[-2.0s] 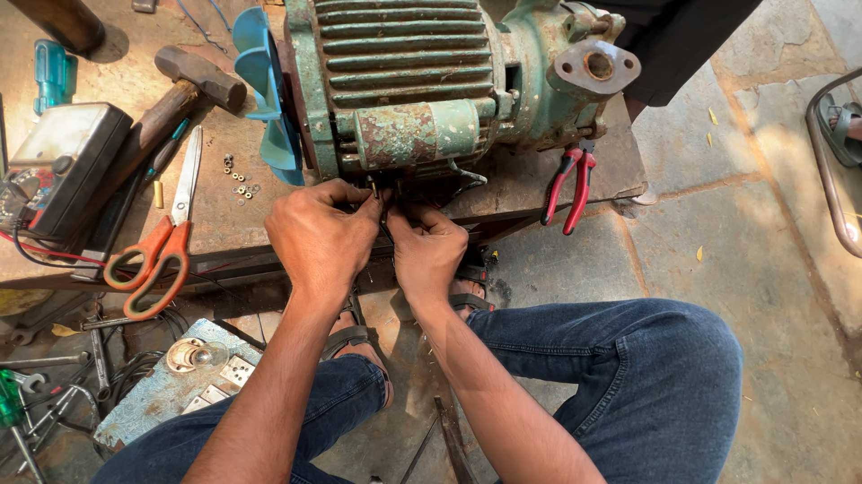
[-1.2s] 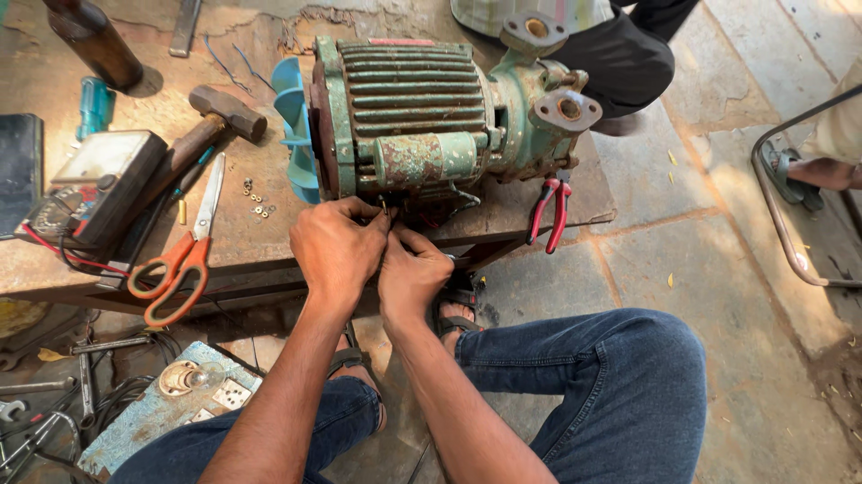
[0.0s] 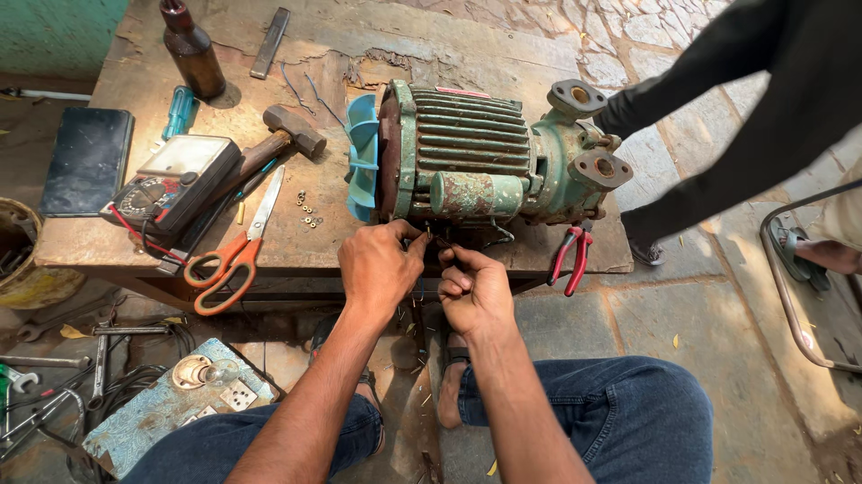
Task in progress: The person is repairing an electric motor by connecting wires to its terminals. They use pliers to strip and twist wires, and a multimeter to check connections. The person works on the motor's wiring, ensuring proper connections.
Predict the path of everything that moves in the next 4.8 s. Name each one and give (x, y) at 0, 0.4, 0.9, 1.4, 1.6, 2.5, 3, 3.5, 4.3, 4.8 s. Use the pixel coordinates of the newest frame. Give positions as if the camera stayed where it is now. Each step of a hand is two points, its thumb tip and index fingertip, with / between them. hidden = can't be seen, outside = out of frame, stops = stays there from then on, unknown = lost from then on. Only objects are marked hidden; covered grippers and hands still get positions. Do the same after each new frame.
red-handled pliers: (574, 251) (574, 251) (574, 251) (574, 251) (574, 251) (574, 251) (574, 251) (574, 251) (582, 266) (479, 344)
motor lead wires: (430, 234) (427, 234) (427, 234) (426, 236) (426, 237) (430, 251) (423, 249) (416, 246) (409, 250) (419, 252)
left hand: (424, 236)/(413, 234) (424, 237)/(412, 236) (425, 240)/(411, 237) (424, 239)/(410, 239) (424, 241)/(411, 241) (422, 251)/(419, 241) (421, 263)/(417, 257) (418, 252)/(432, 259) (398, 247)/(404, 259) (430, 255)/(429, 265)
right hand: (459, 247)/(458, 249) (454, 252)/(460, 246) (450, 247)/(463, 247) (449, 246)/(454, 244) (450, 246)/(452, 239) (443, 263)/(445, 262) (446, 261)/(444, 260) (509, 250)/(515, 243) (583, 295)/(581, 288) (464, 390)/(477, 341)

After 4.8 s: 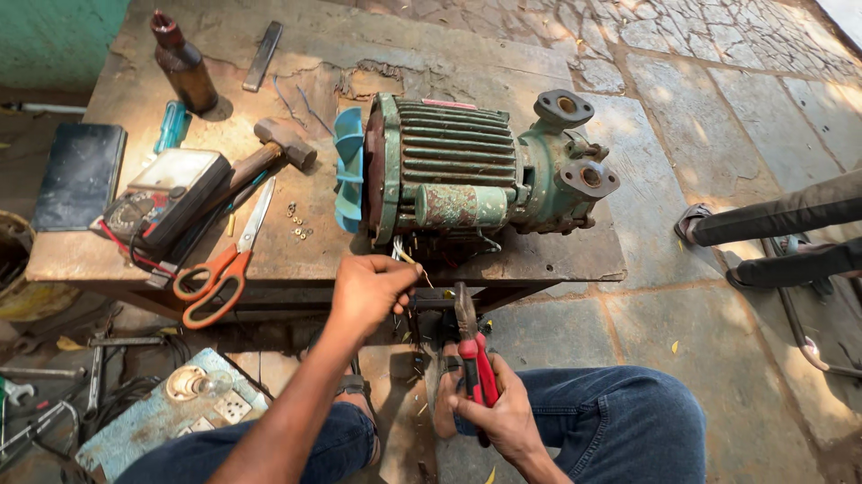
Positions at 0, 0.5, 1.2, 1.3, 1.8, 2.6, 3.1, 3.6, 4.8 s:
red-handled pliers: (471, 352) (454, 352) (444, 331) (441, 323) (431, 293) (439, 272) (446, 274) (445, 284) (579, 249)
left hand: (421, 264)/(420, 274) (428, 264)/(431, 275) (432, 265)/(429, 271) (431, 263)/(430, 271) (421, 255)/(426, 267) (413, 270)/(422, 274) (414, 270)/(421, 273) (417, 270)/(424, 273) (400, 258)/(400, 248)
right hand: (456, 399)/(469, 349) (452, 409)/(437, 361) (448, 388)/(439, 325) (446, 381)/(438, 319) (465, 345)/(460, 293) (481, 313)/(462, 277) (473, 308)/(486, 276) (462, 313)/(471, 302) (563, 266)/(580, 262)

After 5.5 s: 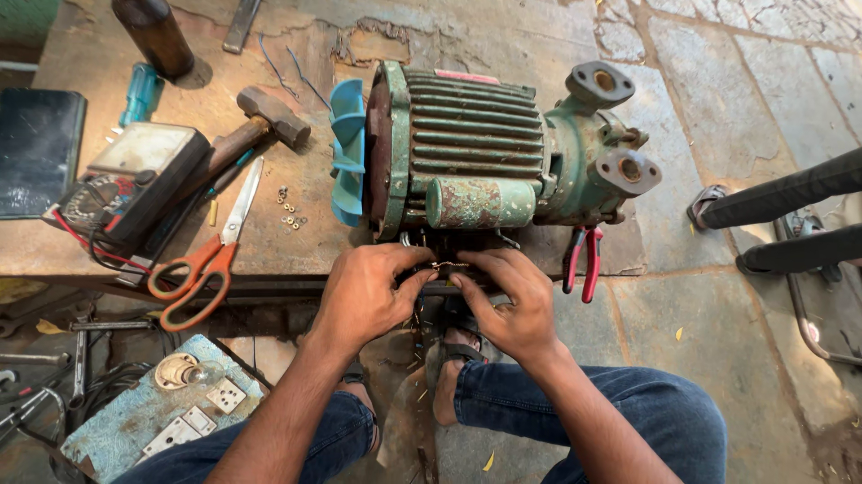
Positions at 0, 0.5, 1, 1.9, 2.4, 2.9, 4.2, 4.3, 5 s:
motor lead wires: (439, 265) (439, 268) (441, 262) (431, 263) (442, 262) (445, 246) (439, 242) stops
left hand: (429, 273)/(431, 253) (433, 272)/(432, 255) (432, 270)/(434, 253) (431, 272)/(431, 253) (432, 261)/(429, 247) (441, 250)/(431, 246) (438, 249)/(429, 248) (438, 250)/(430, 248) (428, 245)/(422, 238)
right hand: (457, 272)/(461, 256) (456, 272)/(455, 271) (460, 261)/(461, 264) (478, 275)/(477, 290) (457, 277)/(465, 265) (454, 256)/(461, 250) (447, 251)/(456, 247) stops

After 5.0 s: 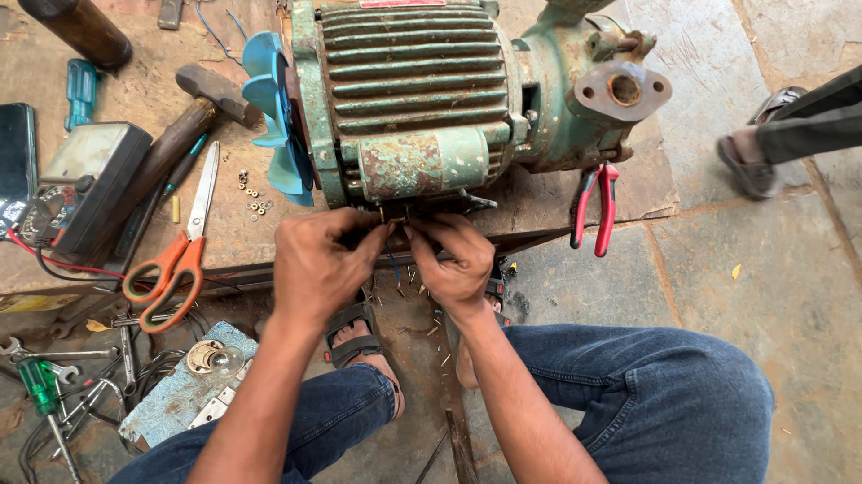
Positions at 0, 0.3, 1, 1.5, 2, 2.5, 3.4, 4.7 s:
motor lead wires: (395, 223) (391, 226) (394, 226) (395, 221) (398, 216) (393, 215) (385, 213) (401, 259)
left hand: (383, 223)/(377, 216) (374, 227)/(364, 218) (389, 227)/(364, 236) (388, 219)/(361, 233) (387, 221)/(365, 218) (365, 226)/(352, 212) (359, 224)/(346, 218) (233, 205)/(223, 196)
right hand: (415, 230)/(419, 219) (414, 231)/(418, 221) (412, 230)/(414, 222) (413, 225)/(417, 219) (411, 223)/(417, 216) (408, 223)/(413, 216) (419, 229)/(428, 221) (644, 43)/(661, 11)

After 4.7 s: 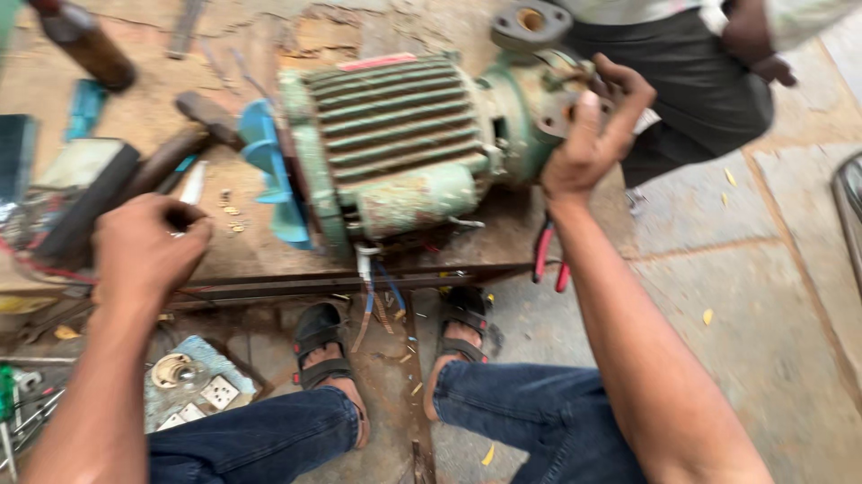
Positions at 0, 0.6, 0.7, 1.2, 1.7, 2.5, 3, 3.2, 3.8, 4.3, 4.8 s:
left hand: (212, 227)/(203, 218) (377, 307)/(377, 309) (373, 307)/(373, 308) (371, 307)/(376, 296) (370, 321)/(373, 295) (211, 219)/(205, 208) (226, 220)/(221, 217) (223, 210)/(217, 210) (344, 293)/(346, 281) (216, 224)/(208, 214) (297, 260)/(267, 226)
right hand: (591, 95)/(607, 68) (390, 325)/(393, 312) (387, 325)/(388, 312) (390, 306)/(397, 293) (404, 263)/(416, 254) (408, 267)/(421, 251) (447, 270)/(466, 250) (462, 269)/(475, 254) (348, 312)/(353, 299) (403, 282)/(413, 274) (409, 267)/(419, 262)

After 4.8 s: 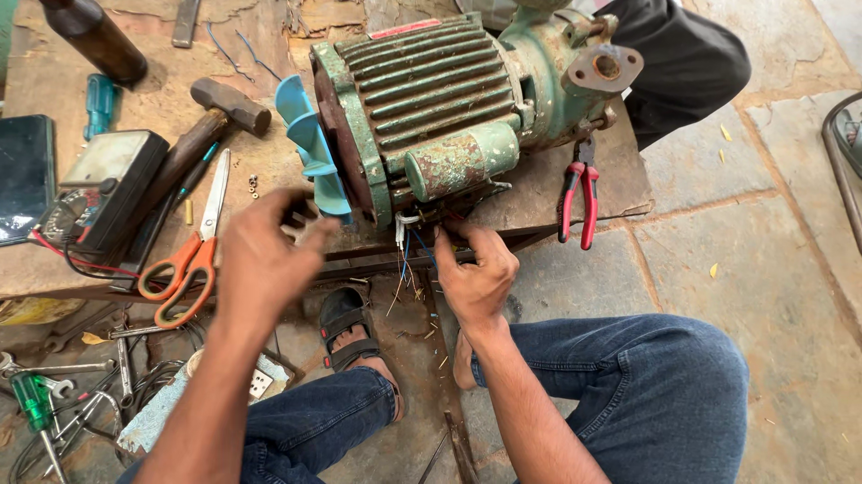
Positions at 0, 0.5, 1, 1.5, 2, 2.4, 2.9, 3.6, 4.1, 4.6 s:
left hand: (335, 229)/(302, 200) (417, 222)/(316, 171) (423, 211)/(335, 125) (425, 212)/(335, 123) (424, 208)/(335, 123) (426, 210)/(333, 121) stops
right hand: (442, 230)/(452, 225) (439, 229)/(449, 223) (445, 216)/(430, 233) (444, 212)/(429, 229) (445, 213)/(428, 223) (443, 214)/(427, 228) (442, 216)/(436, 224) (443, 219)/(440, 225) stops

